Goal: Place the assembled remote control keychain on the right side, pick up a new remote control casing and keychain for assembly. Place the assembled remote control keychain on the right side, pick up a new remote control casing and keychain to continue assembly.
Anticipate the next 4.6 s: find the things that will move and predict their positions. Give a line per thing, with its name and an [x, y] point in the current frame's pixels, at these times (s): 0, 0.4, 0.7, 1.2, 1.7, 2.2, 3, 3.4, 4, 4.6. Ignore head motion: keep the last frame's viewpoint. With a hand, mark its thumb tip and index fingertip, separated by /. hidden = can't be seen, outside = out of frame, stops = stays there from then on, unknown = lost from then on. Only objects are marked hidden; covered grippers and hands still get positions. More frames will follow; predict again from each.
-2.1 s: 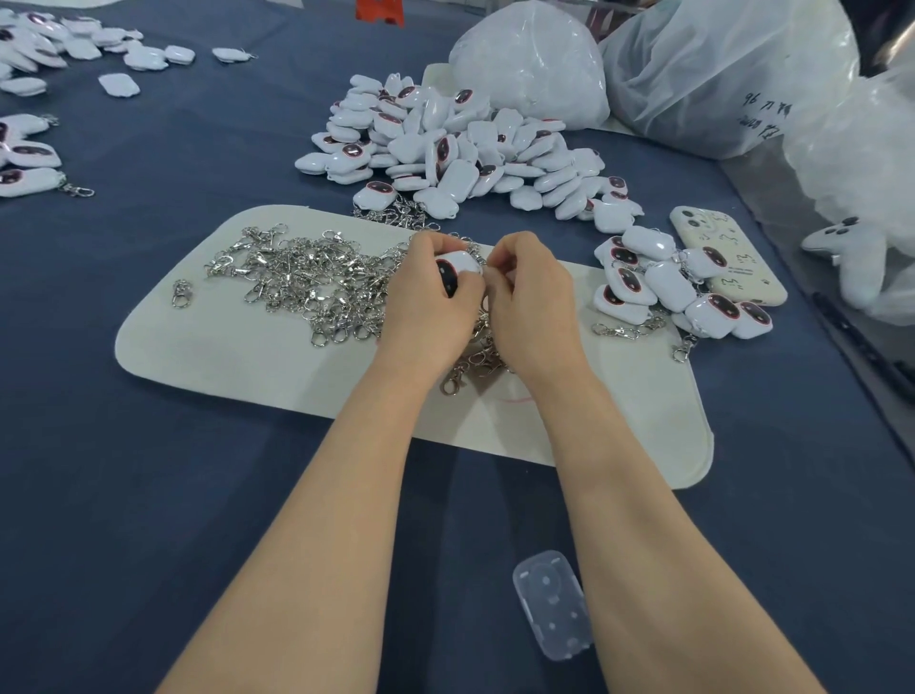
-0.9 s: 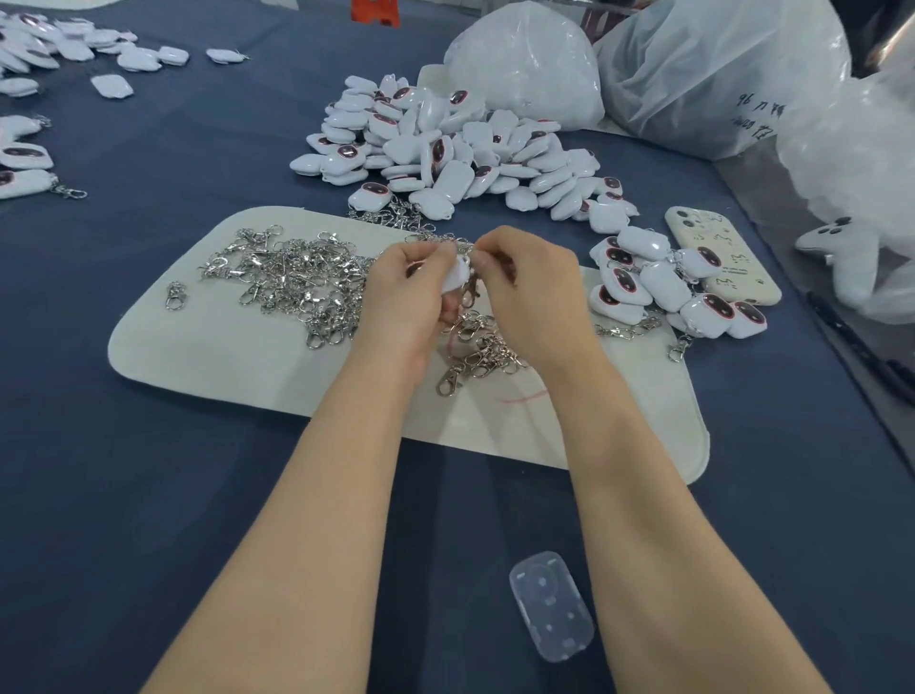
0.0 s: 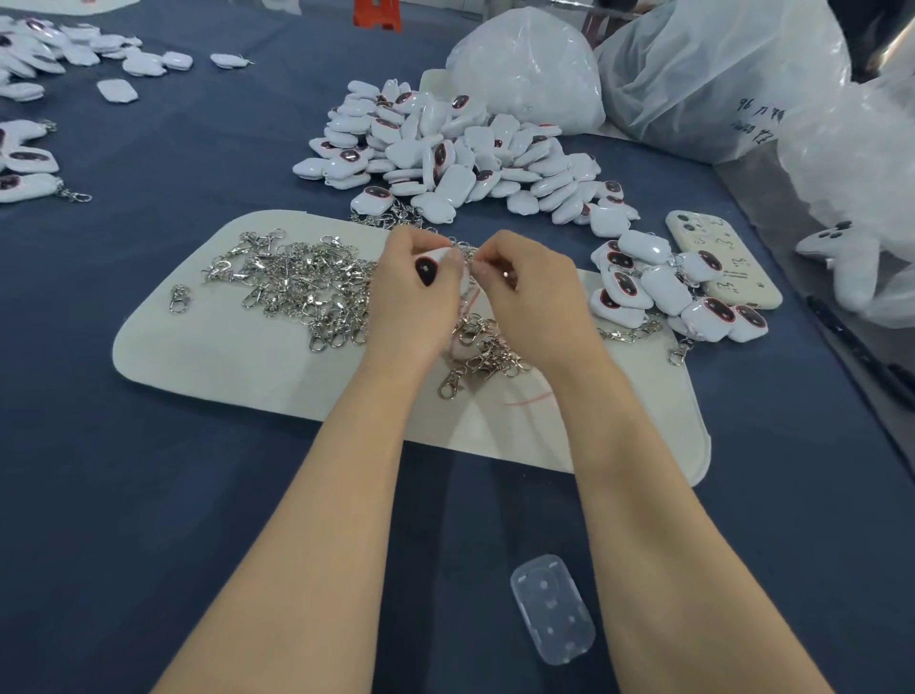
white remote control casing: [437, 268] [451, 277] [451, 281] [443, 272] [442, 274] [455, 277] [468, 276] [642, 251] [663, 341] [663, 341]
silver keychain clasp: [503, 273] [474, 271] [478, 278] [497, 285] [465, 279] [473, 287] hidden hidden hidden [695, 375]
left hand: [451, 247]/[448, 243] [446, 253]/[444, 252] [454, 257]/[459, 261] [455, 253]/[453, 245] [442, 250]/[449, 252] [449, 253]/[446, 253] [459, 259]/[479, 239] [450, 264]/[459, 248] [390, 191]/[396, 184] [385, 198]/[390, 194]
right hand: [478, 259]/[471, 269] [472, 274]/[464, 260] [481, 259]/[473, 257] [476, 274]/[462, 270] [465, 264]/[459, 253] [478, 251]/[468, 251] [468, 265]/[465, 266] [639, 258]/[670, 218] [431, 224]/[420, 204] [424, 222]/[425, 203]

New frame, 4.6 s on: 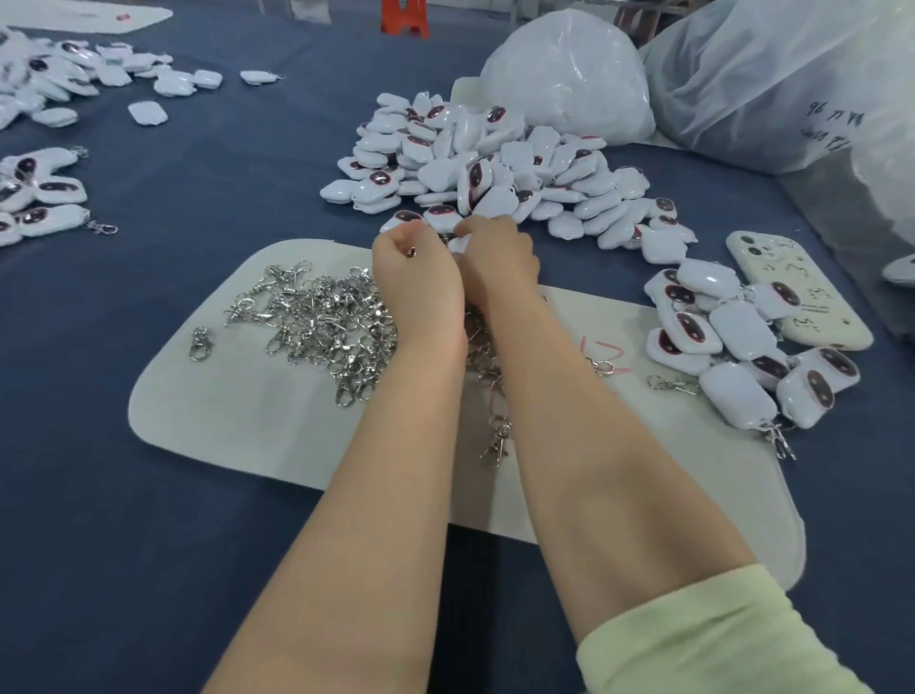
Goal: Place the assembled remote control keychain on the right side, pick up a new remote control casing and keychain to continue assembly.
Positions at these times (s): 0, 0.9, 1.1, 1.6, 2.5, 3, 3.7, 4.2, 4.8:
white remote control casing: [459, 245] [443, 286] [447, 281] [450, 289] [484, 280] [464, 277] [467, 282] [471, 277] [462, 283]
silver keychain clasp: hidden hidden [498, 339] [518, 305] [529, 291] [525, 290] [518, 281] [516, 291] [521, 290]
left hand: [418, 231]/[425, 225] [447, 291]/[440, 272] [446, 281]/[429, 243] [454, 278]/[423, 240] [529, 283]/[544, 275] [502, 274]/[504, 276] [517, 280]/[517, 280] [507, 287]/[509, 287] [510, 279]/[507, 287]
right hand: [459, 250]/[459, 228] [468, 327]/[478, 343] [500, 348]/[488, 332] [538, 300]/[531, 297] [582, 278]/[571, 238] [551, 297]/[537, 279] [519, 283]/[517, 275] [530, 291]/[497, 256] [533, 289]/[519, 281]

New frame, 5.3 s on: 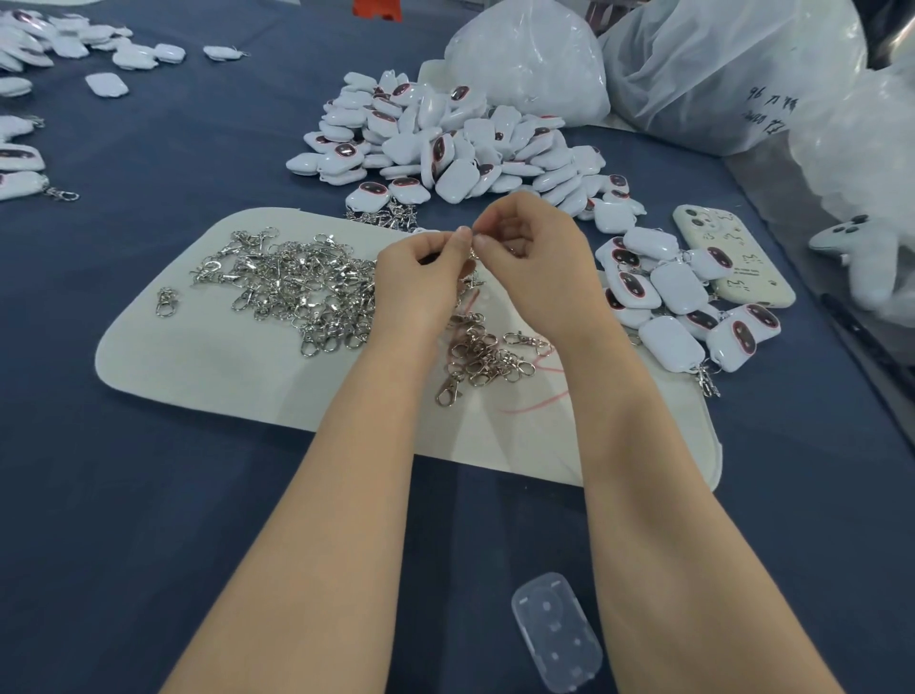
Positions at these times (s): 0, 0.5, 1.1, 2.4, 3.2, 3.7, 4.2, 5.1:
left hand: [462, 230]/[476, 245] [466, 229]/[480, 244] [463, 234]/[476, 249] [473, 245]/[486, 241] [470, 244]/[475, 250] [465, 243]/[469, 252] [461, 246]/[466, 248] [469, 251]/[480, 258]
right hand: [478, 239]/[474, 230] [481, 240]/[483, 232] [470, 256]/[474, 244] [485, 238]/[490, 230] [512, 242]/[500, 216] [484, 252]/[484, 241] [477, 253]/[475, 245] [485, 244]/[479, 236]

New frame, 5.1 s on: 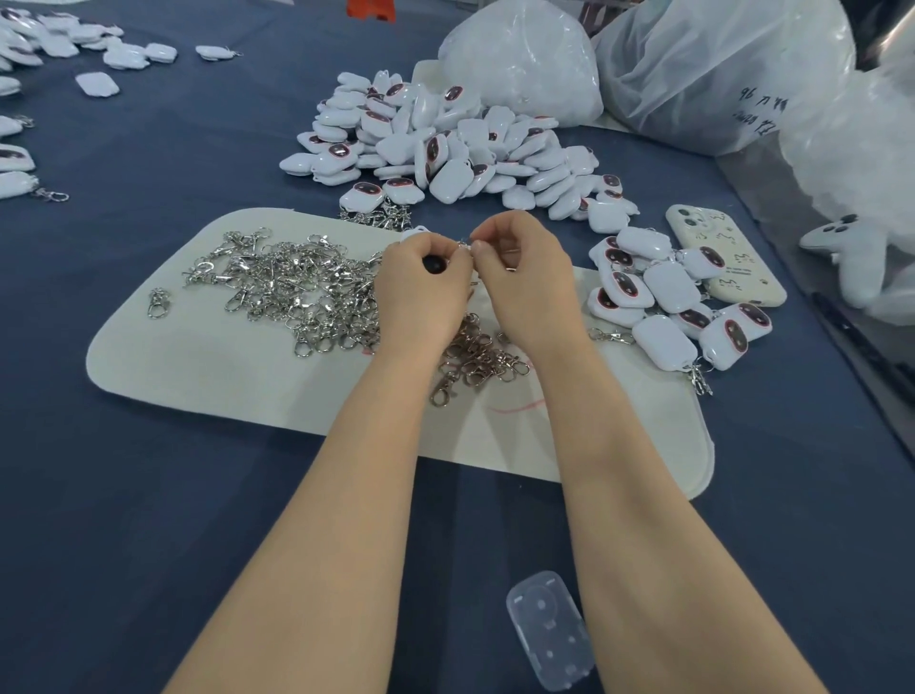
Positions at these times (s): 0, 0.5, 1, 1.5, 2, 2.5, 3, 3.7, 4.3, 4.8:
left hand: [463, 250]/[474, 258] [452, 245]/[456, 249] [457, 244]/[461, 251] [458, 246]/[459, 250] [463, 256]/[462, 256] [460, 245]/[464, 252] [456, 243]/[464, 252] [460, 249]/[466, 258] [467, 258]/[471, 259] [458, 262]/[462, 266]
right hand: [479, 244]/[473, 236] [465, 252]/[468, 246] [470, 249]/[474, 246] [475, 254]/[474, 245] [483, 260]/[475, 254] [479, 254]/[480, 248] [472, 257]/[474, 246] [470, 261]/[472, 249] [480, 261]/[484, 255] [474, 261]/[474, 252]

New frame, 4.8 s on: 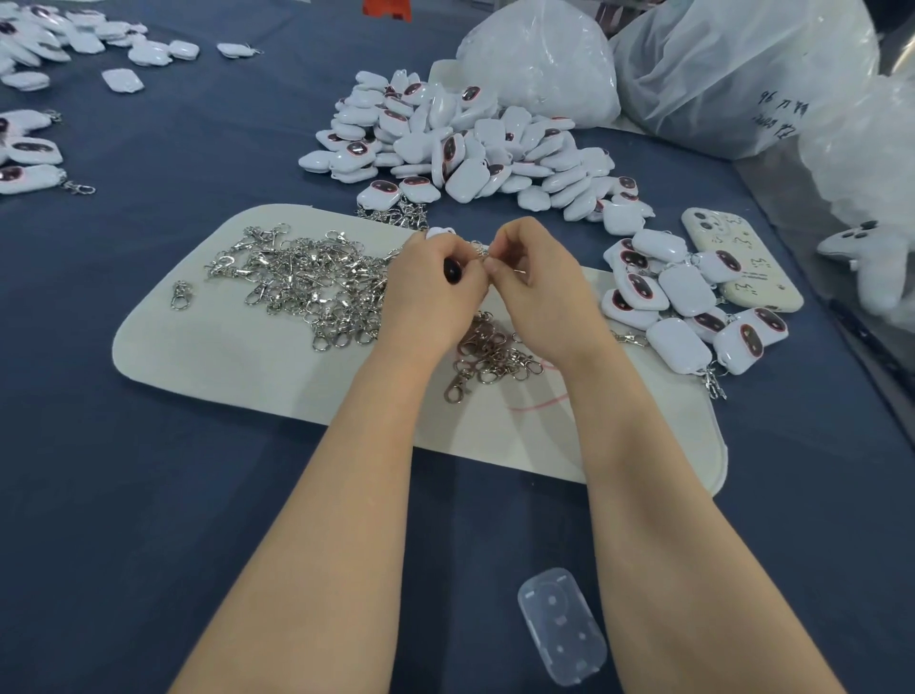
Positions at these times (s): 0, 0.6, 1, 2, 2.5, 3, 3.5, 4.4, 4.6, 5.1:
white remote control casing: [448, 253] [481, 259] [481, 265] [474, 265] [468, 267] [477, 260] [471, 257] [457, 253] [458, 250] [460, 257]
silver keychain clasp: [486, 259] [511, 263] [508, 265] [503, 263] [489, 267] [502, 252] [498, 262] [509, 255] [502, 257] [501, 248]
left hand: [474, 260]/[478, 265] [484, 251]/[478, 213] [491, 262]/[484, 239] [492, 262]/[480, 241] [466, 251]/[469, 248] [475, 251]/[477, 237] [463, 250]/[475, 233] [464, 249]/[464, 234] [458, 247]/[460, 233] [465, 250]/[465, 250]
right hand: [491, 260]/[491, 251] [514, 250]/[516, 247] [508, 254]/[507, 249] [506, 259]/[503, 251] [496, 260]/[481, 248] [503, 246]/[498, 236] [495, 256]/[481, 232] [503, 252]/[488, 249] [492, 252]/[486, 230] [491, 242]/[487, 235]

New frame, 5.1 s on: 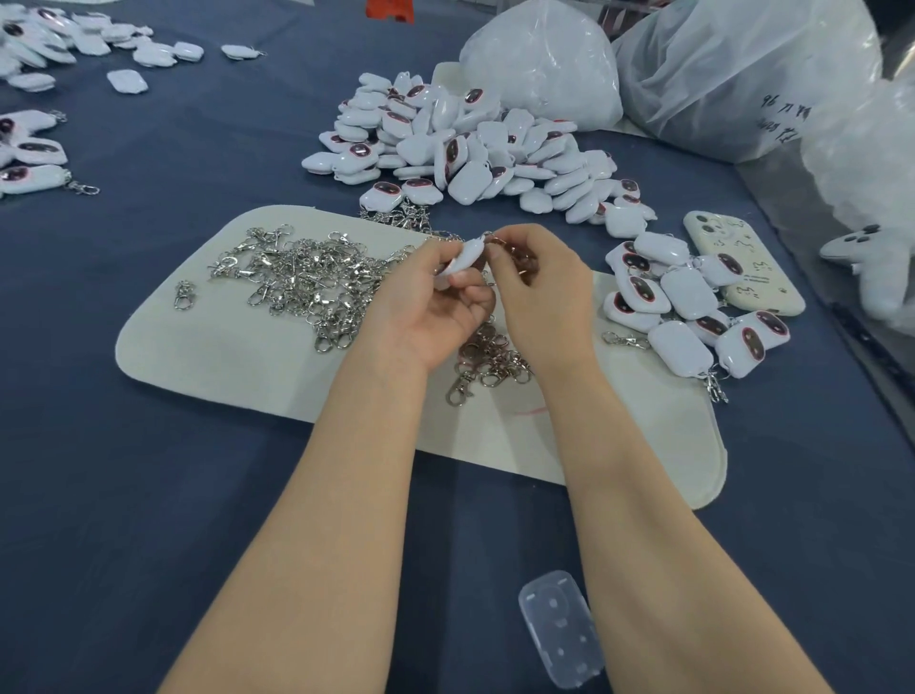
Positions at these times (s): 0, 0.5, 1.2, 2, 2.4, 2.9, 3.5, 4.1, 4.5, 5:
white remote control casing: [463, 259] [467, 248] [475, 257] [462, 254] [465, 257] [596, 222] [696, 324] stops
white remote control casing: [469, 182] [469, 182] [469, 182] [469, 182] [469, 182] [469, 182] [469, 182] [503, 191] [518, 215] [461, 249]
left hand: [468, 251]/[468, 252] [479, 241]/[482, 222] [479, 249]/[485, 251] [460, 244]/[462, 236] [467, 250]/[455, 234] [563, 235]/[549, 214] [420, 180]/[418, 171] [346, 161]/[348, 152] [461, 212]/[458, 199] [456, 241]/[462, 231]
right hand: [494, 244]/[489, 237] [502, 261]/[492, 260] [513, 237]/[503, 229] [507, 271]/[497, 239] [507, 258]/[490, 250] [611, 211]/[623, 214] [439, 208]/[435, 191] [445, 211]/[444, 196] [539, 198]/[540, 179] [532, 256]/[518, 232]

